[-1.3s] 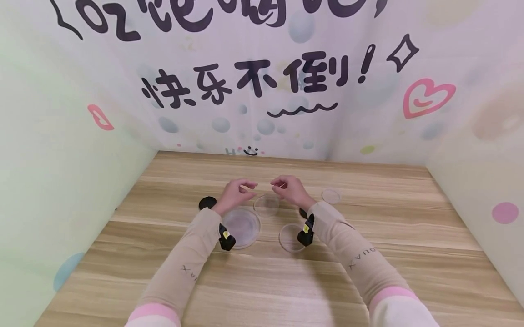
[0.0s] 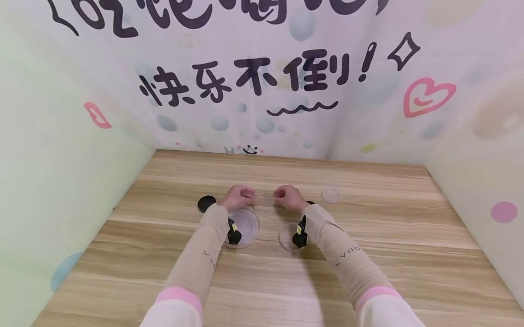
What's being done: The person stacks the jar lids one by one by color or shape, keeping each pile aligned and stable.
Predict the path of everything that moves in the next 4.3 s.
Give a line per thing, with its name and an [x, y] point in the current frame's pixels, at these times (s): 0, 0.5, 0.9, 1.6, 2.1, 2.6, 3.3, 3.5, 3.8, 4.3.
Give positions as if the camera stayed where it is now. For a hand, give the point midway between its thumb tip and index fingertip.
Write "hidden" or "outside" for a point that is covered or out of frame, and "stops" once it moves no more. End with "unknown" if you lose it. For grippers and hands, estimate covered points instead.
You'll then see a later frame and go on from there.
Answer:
clear plastic lid: [265, 204] [265, 204] [266, 205] [265, 202] [264, 198] [262, 196] [253, 198] [250, 202] [247, 209] [241, 217]
left hand: [256, 196] [255, 198] [255, 199] [254, 195] [253, 191] [250, 189] [241, 191] [239, 193] [237, 198] [233, 205]
right hand: [273, 197] [274, 197] [273, 198] [272, 192] [275, 189] [271, 187] [263, 189] [259, 192] [254, 199] [249, 205]

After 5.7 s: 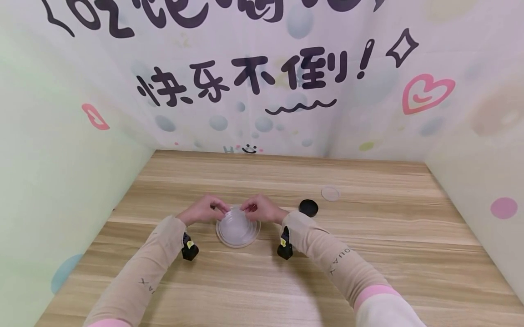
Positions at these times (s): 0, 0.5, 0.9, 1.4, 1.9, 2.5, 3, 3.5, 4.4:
left hand: [227, 214] [227, 215] [227, 216] [228, 213] [237, 206] [263, 204] [280, 212] [287, 219] [286, 226]
right hand: [244, 213] [244, 214] [244, 214] [246, 213] [261, 208] [282, 210] [294, 215] [299, 221] [301, 226]

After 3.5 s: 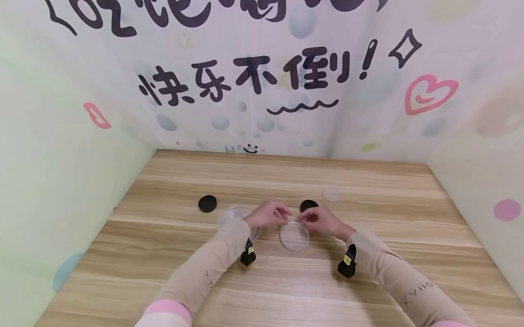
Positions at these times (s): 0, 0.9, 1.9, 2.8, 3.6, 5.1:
clear plastic lid: [294, 236] [295, 237] [295, 236] [283, 218] [260, 214] [237, 224]
left hand: [288, 219] [287, 226] [287, 225] [276, 208] [253, 203] [230, 212]
right hand: [300, 222] [302, 226] [301, 225] [290, 207] [266, 203] [244, 212]

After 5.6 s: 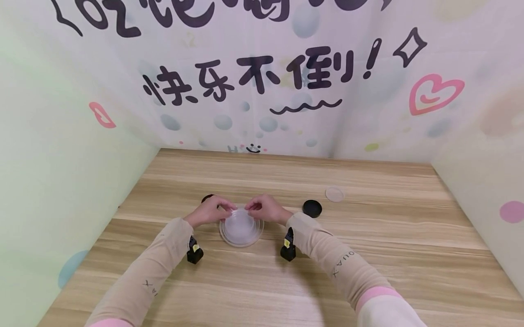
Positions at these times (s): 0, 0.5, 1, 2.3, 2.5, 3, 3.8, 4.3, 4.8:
left hand: [233, 212] [233, 212] [234, 210] [269, 195] [279, 196] [302, 196] [325, 193] [329, 191] [329, 192]
right hand: [247, 212] [247, 212] [249, 211] [291, 200] [301, 199] [321, 195] [341, 190] stops

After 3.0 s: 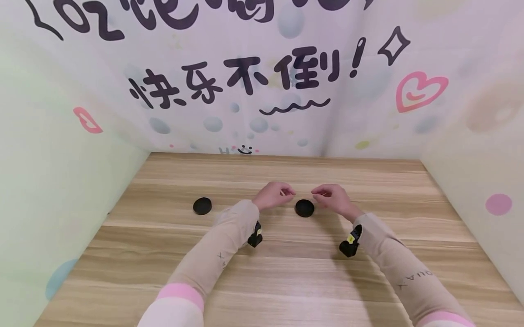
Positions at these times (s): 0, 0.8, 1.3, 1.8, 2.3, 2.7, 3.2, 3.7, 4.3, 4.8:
small clear plastic lid: [326, 193] [326, 193] [326, 193] [328, 192] [328, 193] [328, 194] [327, 194] [325, 190] [320, 186] [311, 185]
left hand: [293, 196] [316, 192] [320, 189] [321, 191] [320, 193] [319, 195] [319, 191] [317, 186] [311, 183] [303, 179]
right hand: [312, 194] [332, 188] [334, 188] [334, 189] [336, 191] [334, 191] [334, 191] [331, 186] [326, 181] [318, 180]

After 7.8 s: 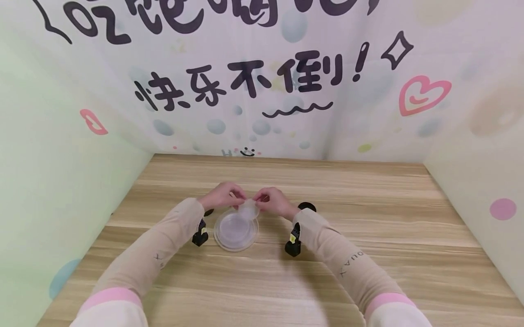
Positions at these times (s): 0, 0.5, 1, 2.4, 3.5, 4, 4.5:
small clear plastic lid: [249, 210] [239, 217] [234, 222] stops
left hand: [244, 201] [235, 208] [229, 214] [230, 215] [214, 197] [203, 198] [197, 200]
right hand: [254, 203] [245, 209] [240, 214] [238, 216] [232, 204] [221, 197] [214, 195]

